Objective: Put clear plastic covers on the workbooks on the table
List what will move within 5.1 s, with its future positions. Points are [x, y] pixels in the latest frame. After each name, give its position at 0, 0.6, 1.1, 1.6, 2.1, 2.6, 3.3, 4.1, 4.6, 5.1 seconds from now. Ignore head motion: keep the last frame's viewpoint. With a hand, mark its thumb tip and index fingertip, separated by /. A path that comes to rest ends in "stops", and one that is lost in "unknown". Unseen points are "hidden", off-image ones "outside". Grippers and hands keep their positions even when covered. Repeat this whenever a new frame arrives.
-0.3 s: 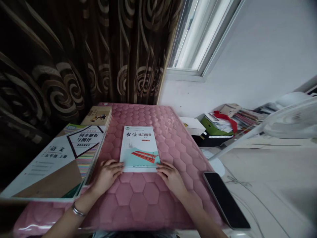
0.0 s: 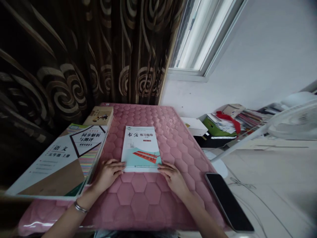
left hand: [121, 171]/[126, 168] [133, 171]/[137, 170] [120, 170]/[125, 168] [120, 160]/[124, 159] [116, 152]/[117, 148] [123, 132]/[125, 132] [120, 159]/[122, 150] [133, 156]/[136, 156] [116, 155]/[119, 156] [114, 156]/[119, 157]
right hand: [164, 172]/[157, 171] [142, 172]/[140, 171] [163, 171]/[158, 169] [151, 147]/[151, 148] [152, 131]/[152, 129] [164, 145]/[165, 146] [166, 147]/[165, 147] [138, 157]/[137, 155] [166, 156]/[162, 156] [172, 158]/[162, 156]

